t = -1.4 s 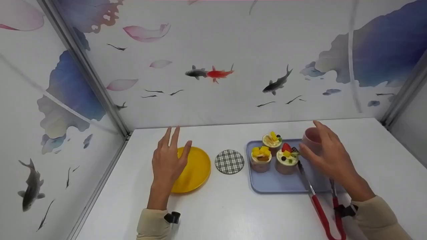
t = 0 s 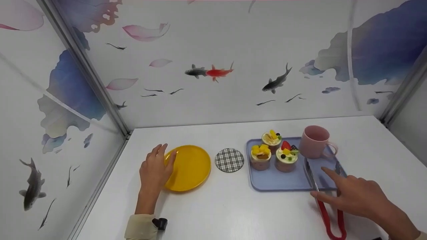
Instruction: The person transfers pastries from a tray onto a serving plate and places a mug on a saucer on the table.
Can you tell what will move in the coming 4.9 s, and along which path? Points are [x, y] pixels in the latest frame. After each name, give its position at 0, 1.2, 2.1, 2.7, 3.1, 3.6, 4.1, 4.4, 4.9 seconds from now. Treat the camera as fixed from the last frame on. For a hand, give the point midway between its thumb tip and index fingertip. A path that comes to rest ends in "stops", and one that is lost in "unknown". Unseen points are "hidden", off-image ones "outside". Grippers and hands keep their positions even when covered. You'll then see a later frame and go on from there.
metal tongs with red handles: [327, 197] [327, 190] [324, 178] [318, 168] [314, 163] [311, 166] [311, 169] stops
left hand: [175, 149] [170, 155] [170, 164] [169, 163] stops
right hand: [321, 181] [325, 181] [323, 168] [320, 169] [316, 165] [313, 169] [311, 172] stops

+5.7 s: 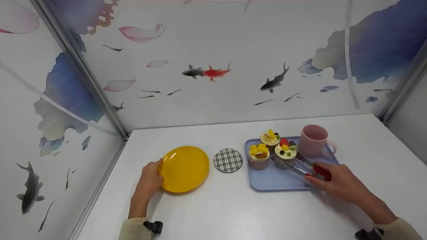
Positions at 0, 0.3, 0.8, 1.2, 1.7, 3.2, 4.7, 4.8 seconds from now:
metal tongs with red handles: [309, 169] [309, 168] [309, 167] [309, 167] [311, 164] [301, 160] [257, 168] [255, 170]
strawberry-topped cupcake: [286, 155] [286, 152] [285, 152] [285, 151] [287, 147] [277, 142] [232, 155] [230, 158]
right hand: [309, 176] [309, 175] [311, 171] [311, 171] [312, 168] [305, 163] [260, 171] [258, 172]

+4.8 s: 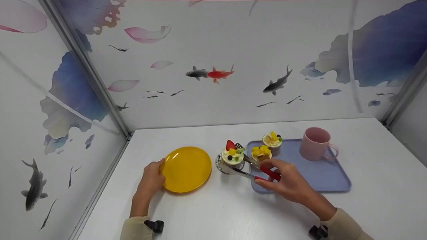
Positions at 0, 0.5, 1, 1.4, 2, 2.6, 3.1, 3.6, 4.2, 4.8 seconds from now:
metal tongs with red handles: [257, 171] [247, 173] [236, 175] [226, 176] [221, 176] [224, 172] [225, 173] [228, 174] [239, 171] [255, 167]
strawberry-topped cupcake: [232, 159] [223, 161] [212, 164] [203, 165] [199, 166] [186, 157] stops
right hand: [260, 173] [251, 176] [240, 178] [230, 178] [225, 178] [229, 176] [230, 175] [232, 175] [243, 173] [260, 170]

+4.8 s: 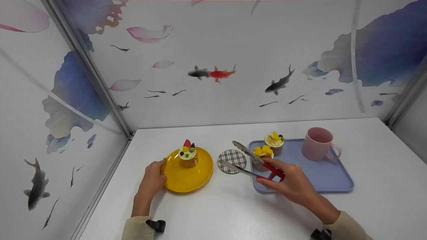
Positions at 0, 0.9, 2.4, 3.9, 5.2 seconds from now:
metal tongs with red handles: [258, 167] [279, 159] [284, 169] [283, 169] [276, 171]
right hand: [262, 170] [283, 162] [288, 171] [286, 173] [279, 174]

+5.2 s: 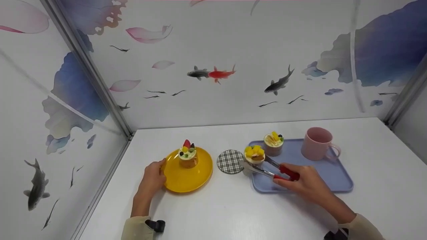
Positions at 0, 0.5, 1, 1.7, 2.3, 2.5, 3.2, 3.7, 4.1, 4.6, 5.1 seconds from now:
metal tongs with red handles: [276, 171] [269, 174] [262, 175] [251, 176] [241, 177] [238, 178] [229, 178] [221, 177] [217, 179] [216, 181] [219, 185]
mango-topped cupcake: [255, 158] [248, 160] [240, 162] [229, 163] [219, 165] [216, 165] [207, 166] [201, 166] [196, 168] [192, 170] [188, 173]
right hand: [278, 174] [273, 176] [264, 177] [253, 178] [244, 178] [241, 179] [231, 180] [224, 181] [220, 184] [220, 187] [223, 191]

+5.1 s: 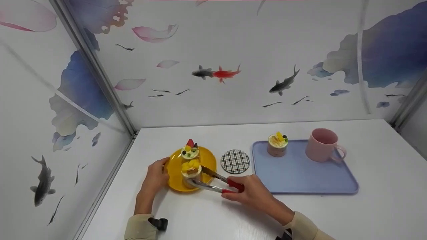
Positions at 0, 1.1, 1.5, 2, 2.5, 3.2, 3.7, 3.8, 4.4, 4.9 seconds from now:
metal tongs with red handles: [222, 185] [225, 185] [234, 176] [270, 161] [297, 151] [298, 154] [297, 156] [296, 156] stops
right hand: [227, 191] [227, 190] [239, 180] [273, 165] [302, 157] [302, 158] [300, 160] [300, 161] stops

